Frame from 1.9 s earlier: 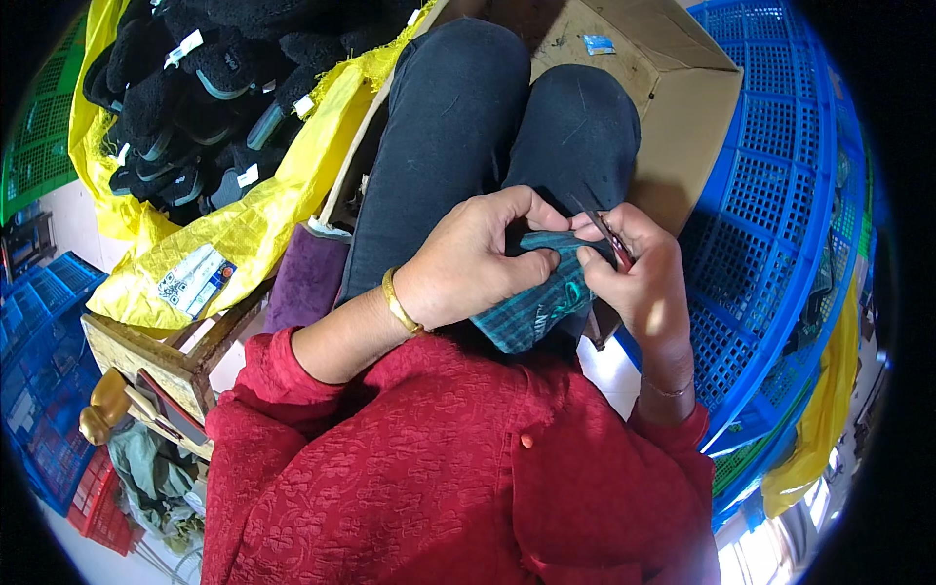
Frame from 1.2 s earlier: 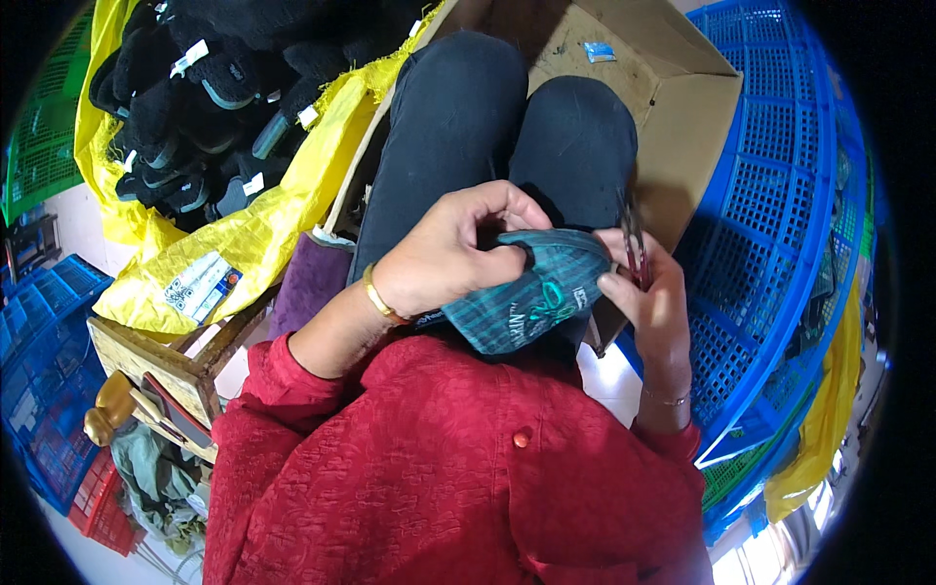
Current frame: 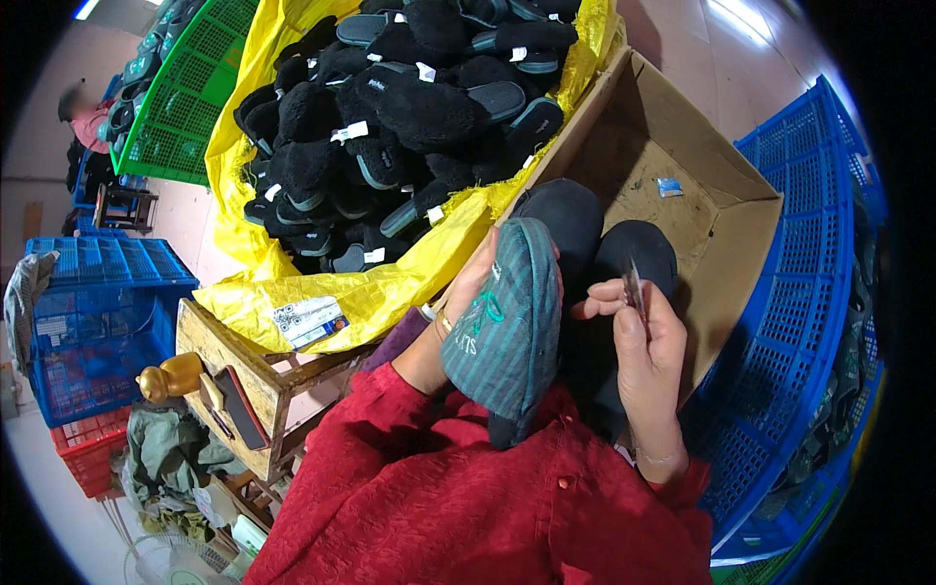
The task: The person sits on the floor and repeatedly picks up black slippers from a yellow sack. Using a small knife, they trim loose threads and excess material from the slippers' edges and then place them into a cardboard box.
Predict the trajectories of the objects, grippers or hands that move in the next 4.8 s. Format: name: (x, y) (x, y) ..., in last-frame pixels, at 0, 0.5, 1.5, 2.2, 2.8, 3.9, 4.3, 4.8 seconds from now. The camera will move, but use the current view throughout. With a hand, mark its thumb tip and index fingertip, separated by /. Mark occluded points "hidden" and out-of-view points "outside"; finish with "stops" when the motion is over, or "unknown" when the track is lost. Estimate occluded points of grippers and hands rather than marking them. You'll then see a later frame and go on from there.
green plaid slipper: (506, 329) (656, 333) hidden hidden hidden hidden hidden hidden
red-handled thread snips: (635, 292) (633, 319) (627, 362) (636, 399) (617, 381) (661, 322) (708, 300) (629, 326)
fleece-lined plaid slipper: (420, 107) (420, 107) (540, 362) (557, 387) (550, 396) (537, 325) (544, 335) (544, 335)
left hand: (491, 226)/(542, 252) (516, 207)/(528, 191) (508, 372)/(549, 314) (593, 346)/(593, 348) (601, 353)/(594, 352) (543, 260)/(587, 285) (548, 270)/(587, 289) (546, 273)/(584, 287)
right hand: (612, 304)/(596, 290) (734, 320)/(724, 303) (607, 371)/(615, 324) (605, 405)/(614, 377) (616, 392)/(641, 394) (628, 319)/(639, 317) (667, 292)/(662, 305) (610, 340)/(634, 331)

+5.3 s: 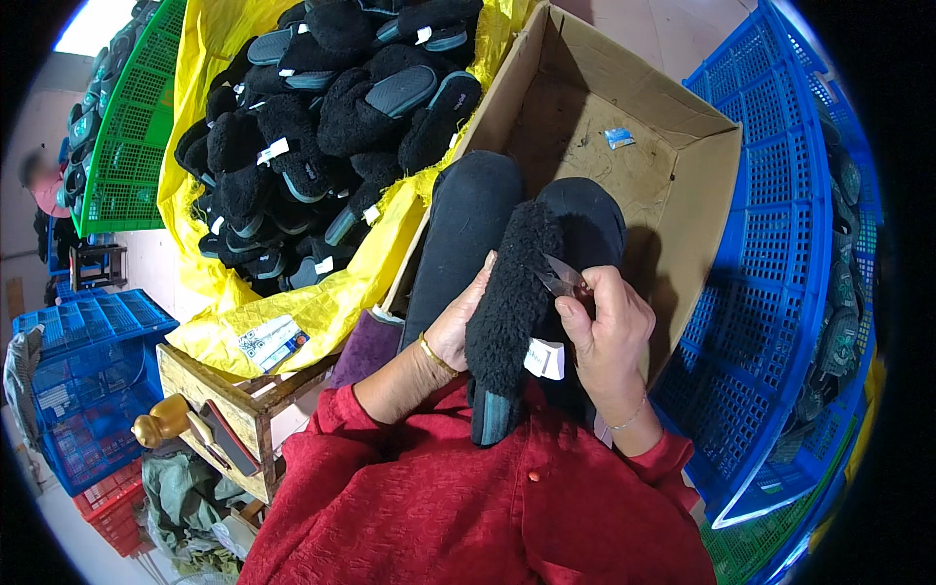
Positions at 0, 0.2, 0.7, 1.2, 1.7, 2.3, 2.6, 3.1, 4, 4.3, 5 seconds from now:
red-handled thread snips: (569, 282) (568, 285) (571, 288) (722, 256) (651, 275) (571, 294) (552, 260) (591, 247) (601, 229) (632, 259) (614, 234)
fleece-lined plaid slipper: (509, 319) (511, 319) (519, 323) (638, 286) (595, 285) (536, 286) (527, 276) (544, 277) (544, 274) (557, 270) (540, 242)
left hand: (487, 254)/(537, 264) (485, 257)/(534, 264) (492, 251)/(535, 259) (649, 231)/(647, 186) (573, 254)/(567, 254) (535, 279)/(519, 264) (505, 293)/(516, 266) (511, 335)/(541, 271) (525, 321)/(511, 279) (526, 317)/(533, 284) (513, 291)/(509, 271)
right hand: (542, 300)/(581, 291) (546, 296)/(583, 297) (548, 292)/(581, 269) (679, 270)/(687, 246) (594, 313)/(631, 281) (532, 319)/(546, 290) (521, 296)/(519, 272) (550, 281)/(555, 258) (556, 260)/(566, 235) (581, 273)/(594, 243) (559, 234)/(567, 223)

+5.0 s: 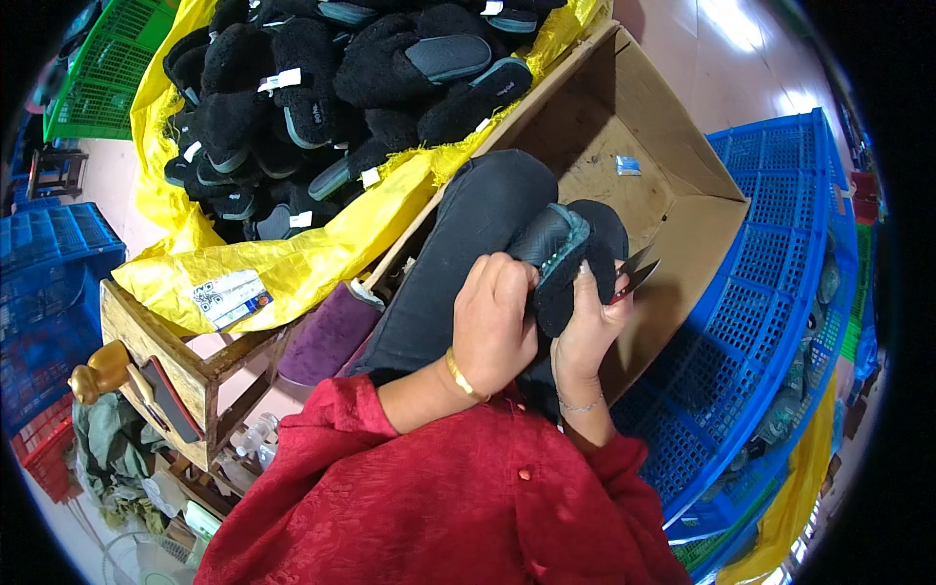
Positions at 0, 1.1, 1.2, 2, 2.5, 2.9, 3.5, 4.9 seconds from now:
red-handled thread snips: (630, 279) (589, 294) (579, 284) (573, 253) (573, 233) (566, 265) (572, 363) (601, 307)
fleece-lined plaid slipper: (560, 266) (549, 280) (545, 266) (521, 269) (522, 249) (529, 258) (525, 371) (560, 321)
left hand: (521, 307)/(529, 291) (528, 306)/(530, 274) (540, 304)/(534, 279) (500, 326)/(488, 272) (518, 311)/(519, 283) (527, 308)/(510, 252) (479, 384)/(532, 336) (542, 308)/(561, 280)
right hand: (578, 262)/(587, 253) (550, 306)/(553, 291) (541, 299)/(543, 280) (532, 273)/(526, 247) (526, 249)/(525, 232) (538, 272)/(533, 255) (530, 396)/(557, 333) (574, 313)/(605, 294)

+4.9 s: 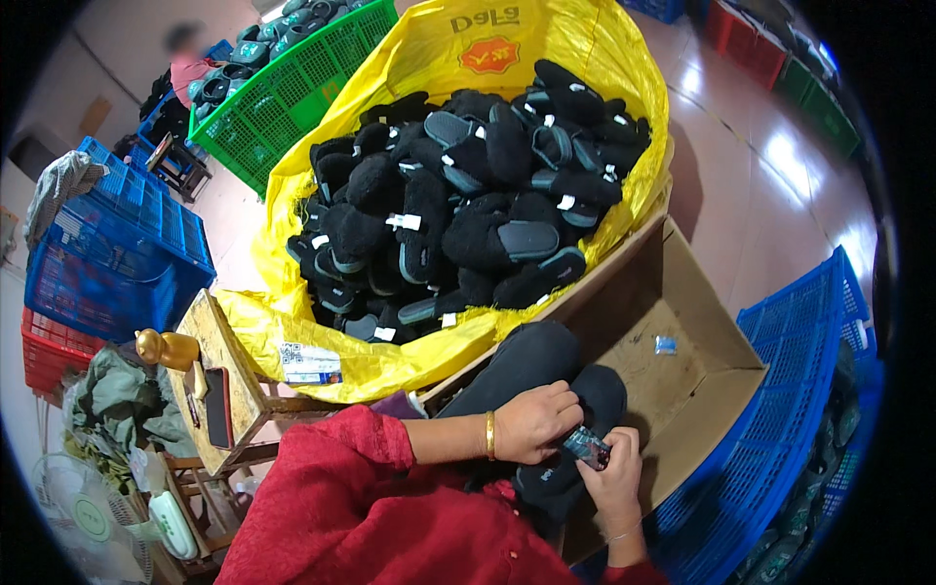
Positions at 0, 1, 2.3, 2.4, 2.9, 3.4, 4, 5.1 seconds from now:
red-handled thread snips: (601, 455) (621, 438) (627, 454) (630, 452) (634, 469) (635, 464) (640, 467) outside
fleece-lined plaid slipper: (565, 459) (581, 420) (545, 457) (548, 457) (537, 466) (540, 468) (544, 477) hidden
left hand: (553, 446)/(570, 425) (603, 377)/(615, 357) (557, 486)/(596, 479) (563, 483)/(602, 476) (485, 467)/(499, 452) (509, 442)/(510, 436) (576, 388)/(585, 338) (486, 299)/(487, 291)
right hand: (579, 457)/(606, 444) (594, 427)/(609, 432) (621, 460)/(604, 459) (621, 458)/(603, 460) (620, 465)/(606, 460) (624, 464)/(605, 461) (634, 466)/(611, 462) (730, 584)/(747, 572)

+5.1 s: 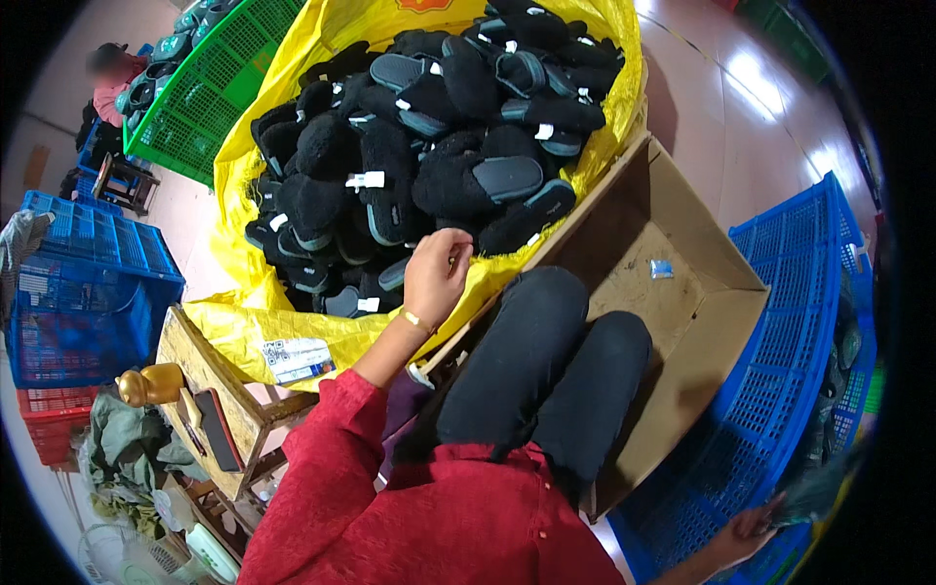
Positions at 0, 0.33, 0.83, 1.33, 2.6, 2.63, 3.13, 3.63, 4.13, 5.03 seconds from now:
red-handled thread snips: (755, 524) (701, 468) (591, 412) (610, 462) (584, 462) (583, 462) (637, 408) (622, 396) (624, 428) (618, 425)
black fleece slipper with grey sole: (477, 181) (472, 184) (503, 316) (538, 454) (536, 448) (536, 448) (509, 382) (546, 431) (563, 424) (554, 430)
left hand: (468, 251)/(468, 241) (470, 208)/(477, 189) (479, 292)/(469, 307) (479, 464)/(469, 470) (528, 462)/(550, 429) (531, 464)/(551, 429) (509, 343)/(536, 353) (593, 426)/(619, 390) (563, 437)/(577, 407) (571, 418)/(578, 406)
right hand: (760, 510)/(774, 497) (714, 460)/(709, 450) (534, 438)/(586, 363) (585, 468)/(588, 436) (552, 468)/(563, 445) (552, 469)/(564, 446) (614, 407)/(603, 398) (579, 426)/(596, 371) (584, 434)/(603, 407) (581, 430)/(591, 414)

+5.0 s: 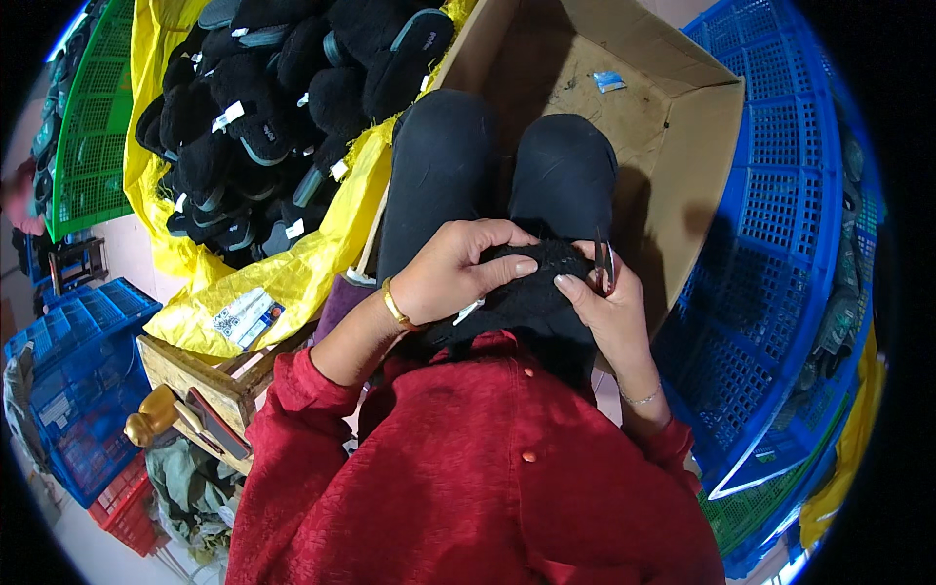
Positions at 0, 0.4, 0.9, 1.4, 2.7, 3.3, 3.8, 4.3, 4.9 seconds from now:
red-handled thread snips: (604, 263) (605, 266) (598, 275) (584, 272) (603, 268) (618, 277) (704, 263) (653, 284) (583, 310)
black fleece slipper with grey sole: (512, 290) (509, 289) (513, 288) (517, 288) (525, 294) (531, 296) (567, 245) (584, 234) (544, 240)
left hand: (531, 269)/(537, 251) (517, 291)/(538, 255) (523, 289)/(534, 254) (522, 293)/(530, 257) (514, 295)/(529, 261) (519, 312)/(536, 265) (600, 342)/(629, 325) (578, 235)/(573, 216) (552, 225)/(556, 212)
right hand: (556, 281)/(566, 258) (560, 282)/(567, 256) (552, 288)/(567, 248) (542, 284)/(570, 251) (558, 278)/(565, 260) (570, 290)/(573, 261) (659, 293)/(661, 261) (606, 272)/(640, 241) (549, 309)/(590, 253)

